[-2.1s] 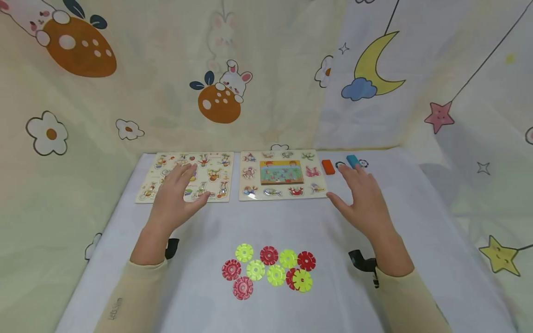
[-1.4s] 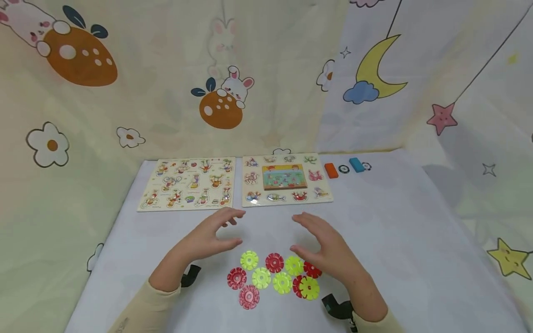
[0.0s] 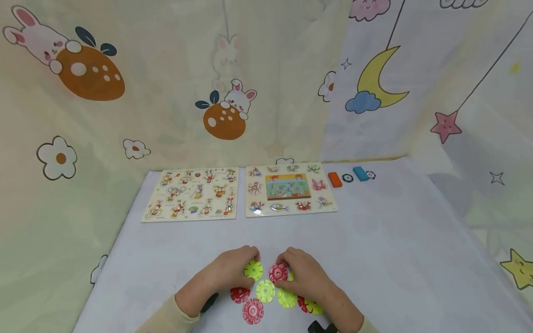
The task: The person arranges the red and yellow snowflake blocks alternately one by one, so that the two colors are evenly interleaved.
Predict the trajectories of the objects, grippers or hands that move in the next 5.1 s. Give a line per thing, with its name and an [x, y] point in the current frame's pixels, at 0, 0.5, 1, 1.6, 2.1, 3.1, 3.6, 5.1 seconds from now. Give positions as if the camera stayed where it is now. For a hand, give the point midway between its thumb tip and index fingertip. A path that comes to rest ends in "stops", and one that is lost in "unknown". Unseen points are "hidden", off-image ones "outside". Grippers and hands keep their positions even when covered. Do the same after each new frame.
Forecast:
yellow snowflake block: [254, 270] [252, 269] [228, 243] [200, 239] [201, 239] [201, 238] [202, 238] [206, 236]
red snowflake block: [278, 273] [278, 273] [278, 275] [278, 276] [275, 275] [223, 235] [217, 237] [217, 237]
left hand: [257, 276] [257, 275] [231, 248] [204, 243] [203, 241] [204, 241] [204, 240] [217, 239]
right hand: [277, 276] [275, 277] [275, 278] [275, 278] [273, 279] [223, 237] [218, 240] [236, 241]

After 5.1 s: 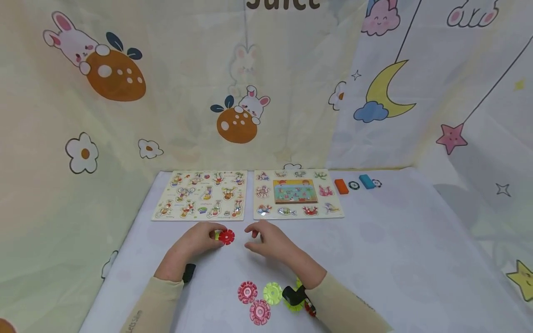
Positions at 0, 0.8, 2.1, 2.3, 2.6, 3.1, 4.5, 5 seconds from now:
yellow snowflake block: [272, 293] [273, 293] [258, 246] [253, 234] [244, 232] [243, 236] stops
left hand: [226, 239] [226, 239] [227, 239] [227, 239] [226, 238] [228, 239] [241, 238] [241, 238]
right hand: [246, 241] [270, 299] [257, 248] [253, 235] [245, 232] [250, 237] [241, 283] [247, 296]

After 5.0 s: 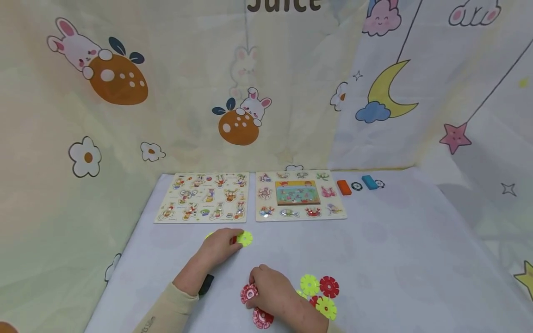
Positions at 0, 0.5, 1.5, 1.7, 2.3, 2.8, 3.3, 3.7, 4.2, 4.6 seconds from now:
red snowflake block: [250, 294] [250, 283] [261, 238] stops
yellow snowflake block: [297, 303] [297, 303] [297, 303] [297, 303] [297, 303] [297, 303] [297, 300] [297, 300] [303, 303] [297, 249]
left hand: [244, 241] [244, 241] [244, 241] [245, 241] [261, 240] stops
right hand: [250, 299] [245, 285] [263, 239] [264, 240] [265, 239] [279, 259] [293, 308] [294, 307] [292, 299] [290, 245]

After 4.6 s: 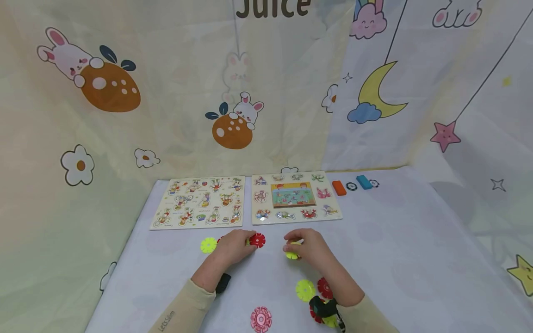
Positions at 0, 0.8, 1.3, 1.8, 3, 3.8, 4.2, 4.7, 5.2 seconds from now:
yellow snowflake block: [293, 250] [274, 238] [273, 237] [273, 238] [273, 238] [273, 238] hidden hidden hidden
red snowflake block: [261, 319] [261, 319] [261, 319] [261, 319] [273, 280] [288, 237] stops
left hand: [258, 243] [258, 243] [275, 241] [274, 240] [274, 240] [274, 241] [290, 239] stops
right hand: [286, 246] [277, 241] [277, 240] [275, 261] [273, 280] [295, 241] [295, 241] [296, 254] [306, 294]

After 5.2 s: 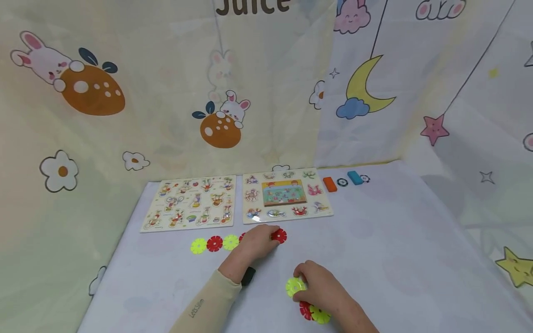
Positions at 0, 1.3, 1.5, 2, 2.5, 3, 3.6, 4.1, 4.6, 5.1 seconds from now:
yellow snowflake block: [295, 287] [297, 229] [295, 231] [295, 232] stops
red snowflake block: [319, 285] [319, 285] [319, 285] [319, 285] [319, 285] [319, 285] [319, 285] [319, 286] [318, 263] [313, 230]
left hand: [282, 238] [281, 238] [282, 238] [282, 238] [286, 237] [297, 236] stops
right hand: [295, 292] [297, 231] [297, 234] [299, 236] [301, 238] [300, 237] [312, 273] [322, 294] [317, 260] [313, 232]

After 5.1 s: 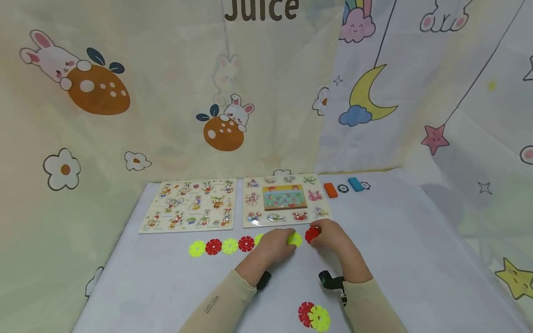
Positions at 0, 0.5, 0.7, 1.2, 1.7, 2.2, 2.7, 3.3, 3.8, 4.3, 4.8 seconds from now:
yellow snowflake block: [319, 318] [319, 318] [319, 318] [319, 318] [319, 318] [317, 316] [325, 240] stops
red snowflake block: [306, 314] [306, 314] [306, 314] [306, 314] [306, 314] [306, 314] [306, 314] [306, 314] [306, 314] [306, 312] [332, 264]
left hand: [297, 242] [297, 240] [304, 238] [313, 244] [313, 241] [313, 242] [313, 242] [314, 242] [327, 237] stops
right hand: [313, 236] [315, 239] [315, 240] [316, 241] [315, 310] [314, 317] [328, 238] [329, 237] [332, 238] [308, 315] [333, 265]

